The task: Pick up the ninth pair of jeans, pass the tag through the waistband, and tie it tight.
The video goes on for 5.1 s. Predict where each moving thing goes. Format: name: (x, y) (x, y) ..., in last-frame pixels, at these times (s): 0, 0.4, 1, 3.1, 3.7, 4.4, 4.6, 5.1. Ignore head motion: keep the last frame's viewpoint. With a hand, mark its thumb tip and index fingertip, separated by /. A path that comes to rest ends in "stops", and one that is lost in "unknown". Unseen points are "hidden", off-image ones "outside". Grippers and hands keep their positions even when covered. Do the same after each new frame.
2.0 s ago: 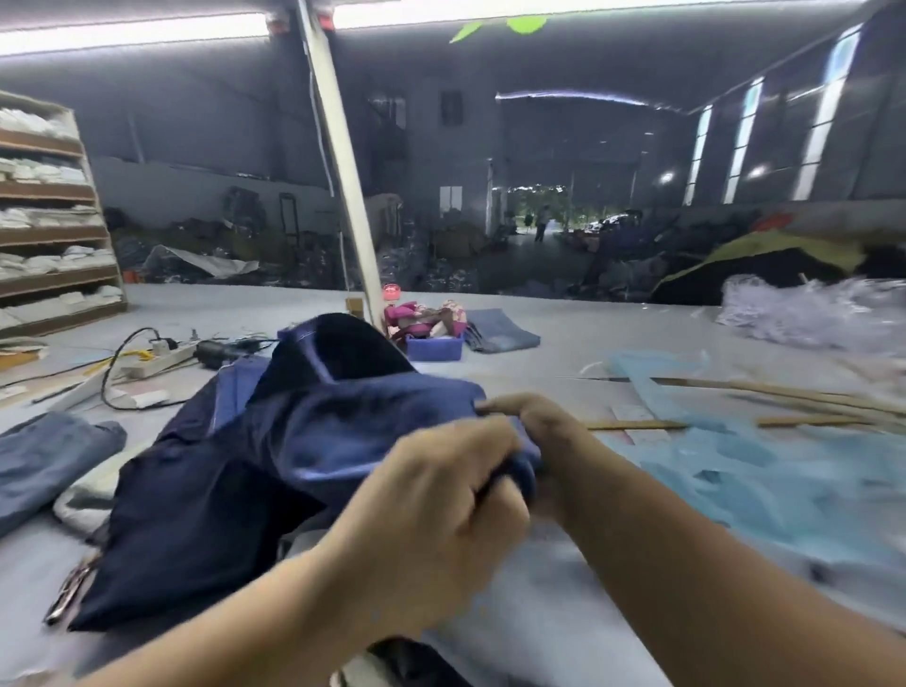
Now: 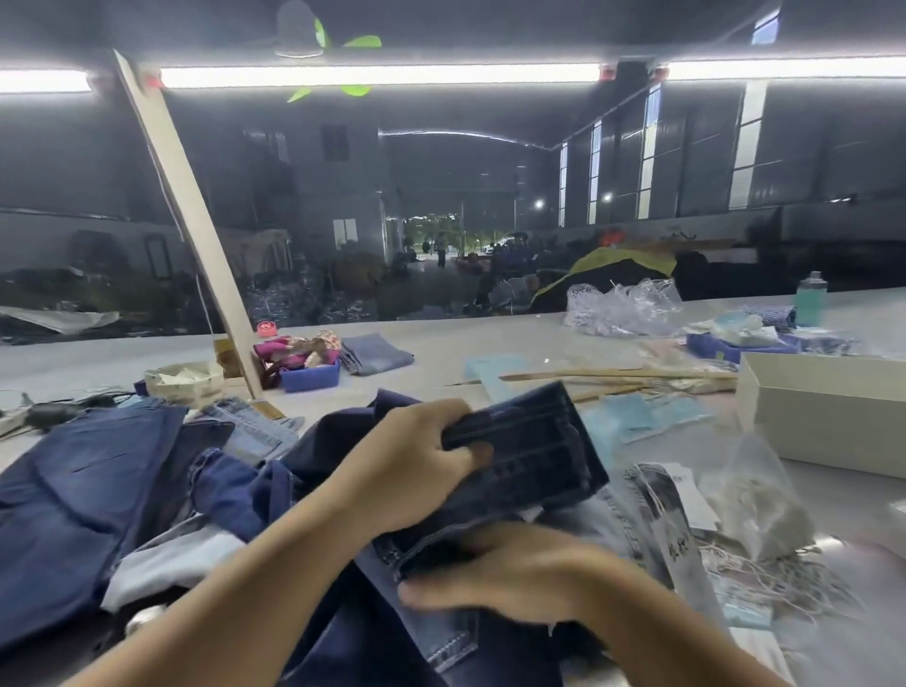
dark blue jeans: (418, 545) (415, 533) (398, 542) (467, 530) (462, 495) (429, 448) stops
blue backing strip of sticker labels: hidden hidden hidden hidden hidden (420, 438) (413, 455) (416, 454)
left hand: (496, 448)/(487, 448) (462, 367)/(477, 409) (501, 429)/(493, 447) (377, 466)/(369, 454) (436, 415)/(405, 437) (413, 459)/(406, 460) (407, 471)/(382, 459) (411, 493)/(412, 484)

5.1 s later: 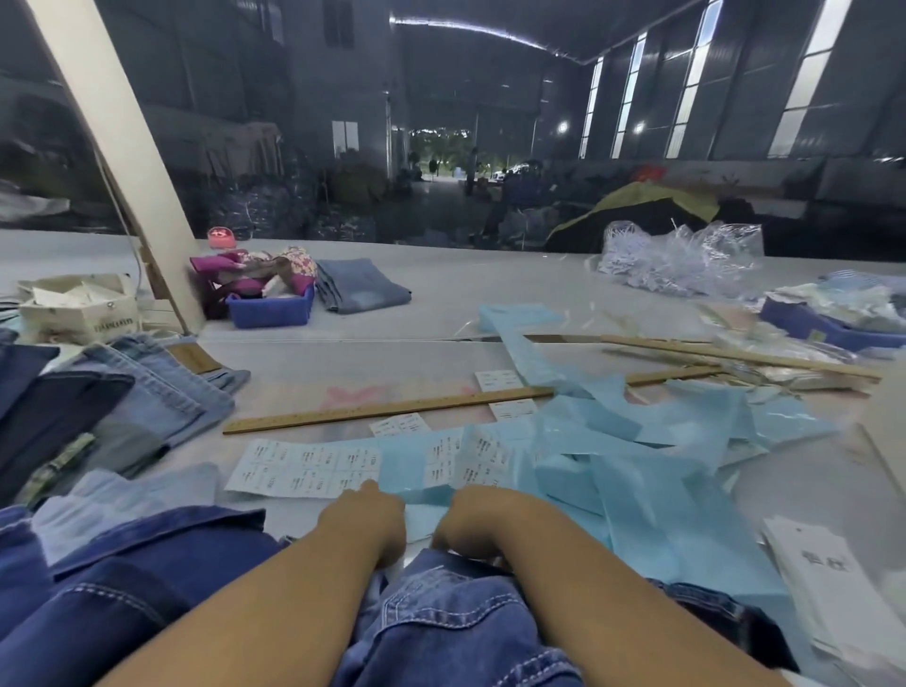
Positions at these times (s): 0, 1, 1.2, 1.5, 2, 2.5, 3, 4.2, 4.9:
blue backing strip of sticker labels: (403, 470) (342, 469) (343, 467) (349, 469) (422, 519) (430, 523) (434, 507) (508, 477) (508, 477)
small white size sticker: hidden hidden hidden hidden (481, 427) (470, 422) (464, 443) outside (864, 615)
white paper hang tag: (832, 588) (832, 588) (832, 588) (832, 588) (832, 588) (832, 588) (832, 588) (832, 588) (852, 623)
left hand: (391, 532)/(394, 507) (438, 441)/(445, 447) (460, 444)/(465, 450) (466, 434)/(481, 416) (463, 439)/(466, 448) (446, 441)/(444, 451) (441, 441)/(433, 458) outside (848, 566)/(861, 561)
right hand: (444, 537)/(450, 524) (452, 450)/(435, 462) (474, 432)/(468, 420) (464, 446)/(449, 433) (464, 481)/(452, 463) (459, 475)/(448, 464) (475, 498)/(461, 494) outside (900, 634)/(895, 667)

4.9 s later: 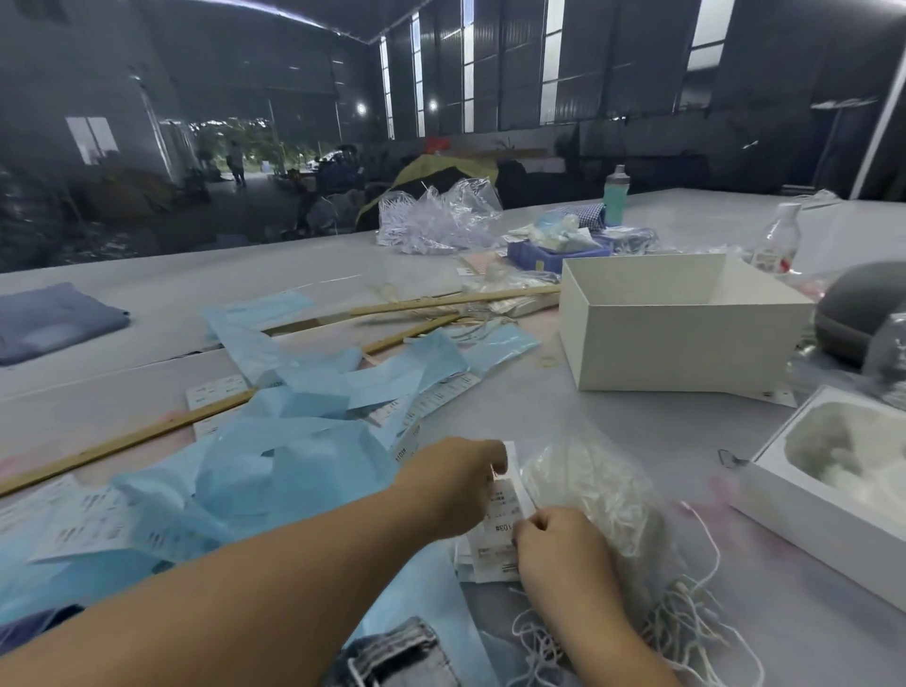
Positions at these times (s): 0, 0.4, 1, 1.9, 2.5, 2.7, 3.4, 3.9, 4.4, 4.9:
white paper hang tag: (501, 521) (497, 503) (508, 508) (515, 538) (520, 542) (509, 526) (528, 498) (498, 365) (493, 412) (497, 468)
white paper hang tag: hidden hidden hidden hidden hidden hidden (500, 571) (514, 545) (494, 557) hidden
white tag string: hidden hidden hidden hidden hidden (546, 608) (548, 635) (549, 617) (552, 598) (551, 538)
left hand: (487, 472)/(499, 463) (467, 489)/(493, 484) (511, 528)/(484, 510) (484, 454)/(473, 467) (473, 498)/(485, 488) (466, 467)/(477, 455) (513, 452)/(496, 454) (439, 339)/(426, 355) (482, 411)/(488, 402) (549, 551)/(541, 541)
right hand: (520, 518)/(517, 550) (522, 515)/(519, 533) (528, 535)/(537, 538) (646, 468)/(644, 496) (554, 602)/(564, 632) (544, 563)/(560, 589) (516, 524)/(546, 474) (542, 552)/(536, 563) (525, 521)/(527, 507) (560, 524)/(547, 519)

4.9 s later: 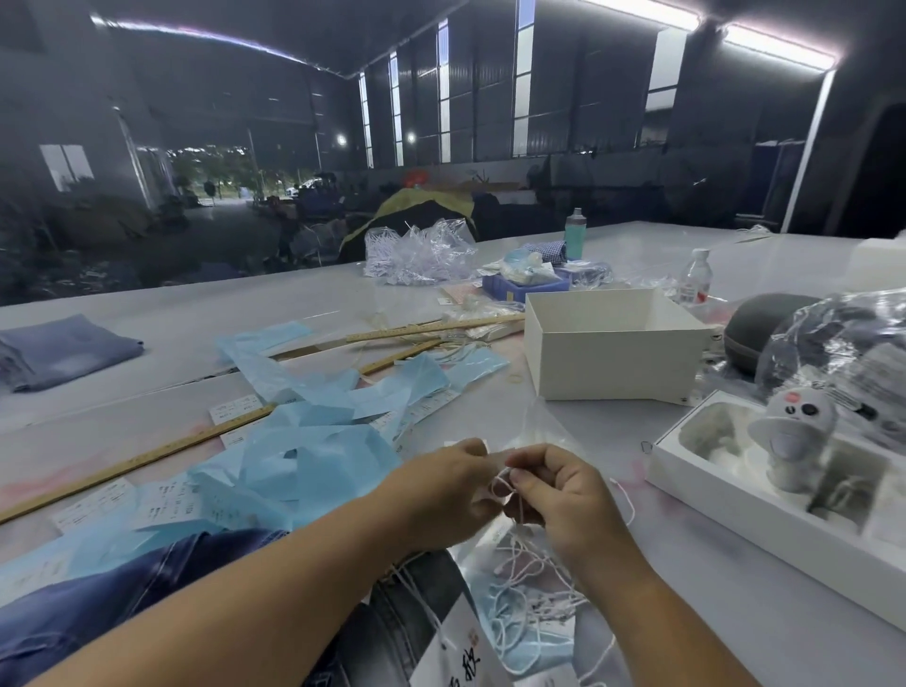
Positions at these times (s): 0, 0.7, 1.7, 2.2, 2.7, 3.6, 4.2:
white paper hang tag: (470, 442) (475, 501) outside hidden hidden hidden hidden
white tag string: (504, 484) (524, 551) outside hidden hidden hidden hidden
left hand: (503, 493)/(499, 491) (462, 418)/(435, 414) unknown
right hand: (509, 474)/(500, 469) (496, 554)/(498, 508) outside unknown

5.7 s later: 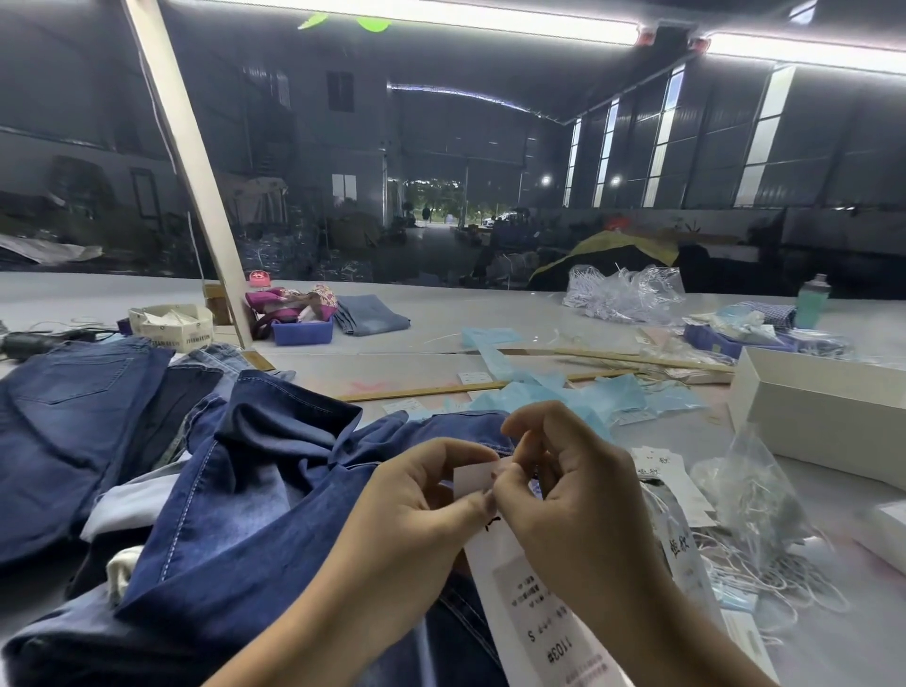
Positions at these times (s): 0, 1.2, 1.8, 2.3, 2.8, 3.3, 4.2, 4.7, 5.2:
dark blue jeans: (276, 538) (276, 538) (276, 538) (276, 538) (357, 516) (437, 509) (402, 493) (395, 504) (377, 503)
white paper hang tag: (531, 595) (536, 593) (540, 583) (612, 624) (661, 638) (632, 634) (702, 618) (667, 643) hidden
white tag string: (495, 479) (505, 481) (521, 487) (585, 472) (623, 510) (624, 482) (667, 488) (602, 494) (612, 501)
left hand: (505, 489)/(514, 464) (506, 494)/(520, 475) (450, 442)/(460, 455) (567, 459)/(577, 464) (529, 502)/(503, 514) (461, 423)/(450, 443) (621, 507)/(616, 519) (598, 486)/(604, 491) (600, 487)/(607, 488)
right hand: (501, 469)/(499, 430) (498, 489)/(499, 457) (530, 509)/(522, 513) (579, 486)/(577, 498) (605, 499)/(616, 538) (565, 478)/(588, 464) (651, 492)/(656, 489) (613, 492)/(605, 494) (611, 523)/(621, 527)

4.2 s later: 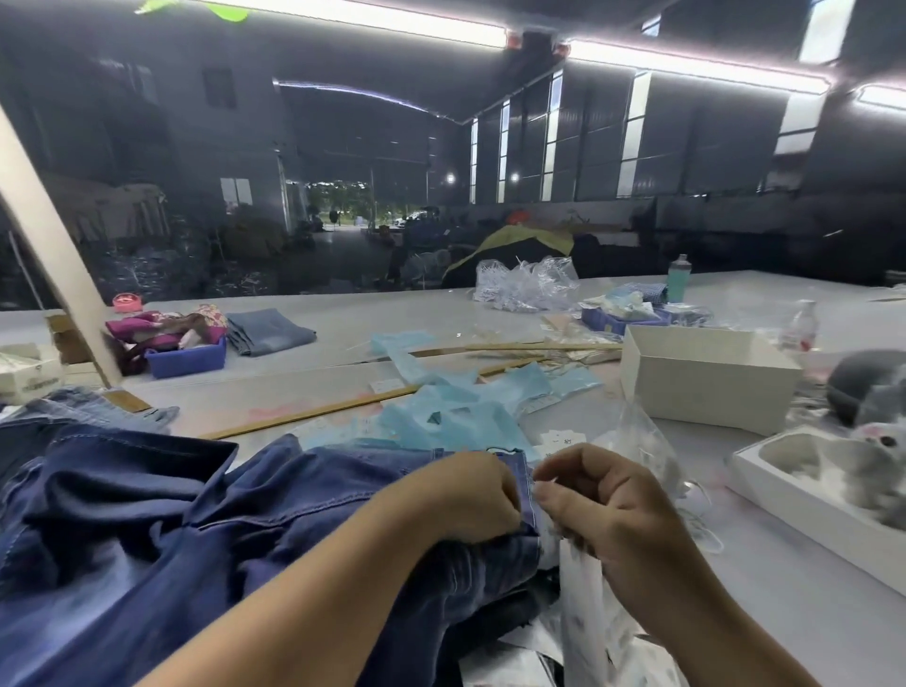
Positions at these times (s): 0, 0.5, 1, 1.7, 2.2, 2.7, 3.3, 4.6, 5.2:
dark blue jeans: (269, 545) (256, 562) (232, 566) (226, 568) (251, 572) stops
white paper hang tag: (583, 609) (559, 638) hidden hidden (562, 590) (563, 607) (564, 587) (569, 606) (572, 612)
white tag string: (545, 484) (493, 498) (503, 503) (500, 507) (538, 509) (564, 491) (566, 502) (580, 517) (582, 515)
left hand: (515, 505)/(512, 518) (492, 488)/(496, 493) (492, 489)/(497, 490) (498, 507)/(507, 499) (511, 458)/(517, 461) (559, 494)/(571, 500) (546, 484)/(545, 497) (577, 497)/(593, 515) (578, 520)/(590, 517)
right hand: (533, 490)/(534, 489) (503, 493)/(493, 498) (505, 525)/(512, 529) (507, 524)/(505, 526) (575, 501)/(565, 500) (569, 496)/(562, 455) (573, 519)/(571, 507) (588, 543)/(580, 511) (594, 542)/(586, 511)

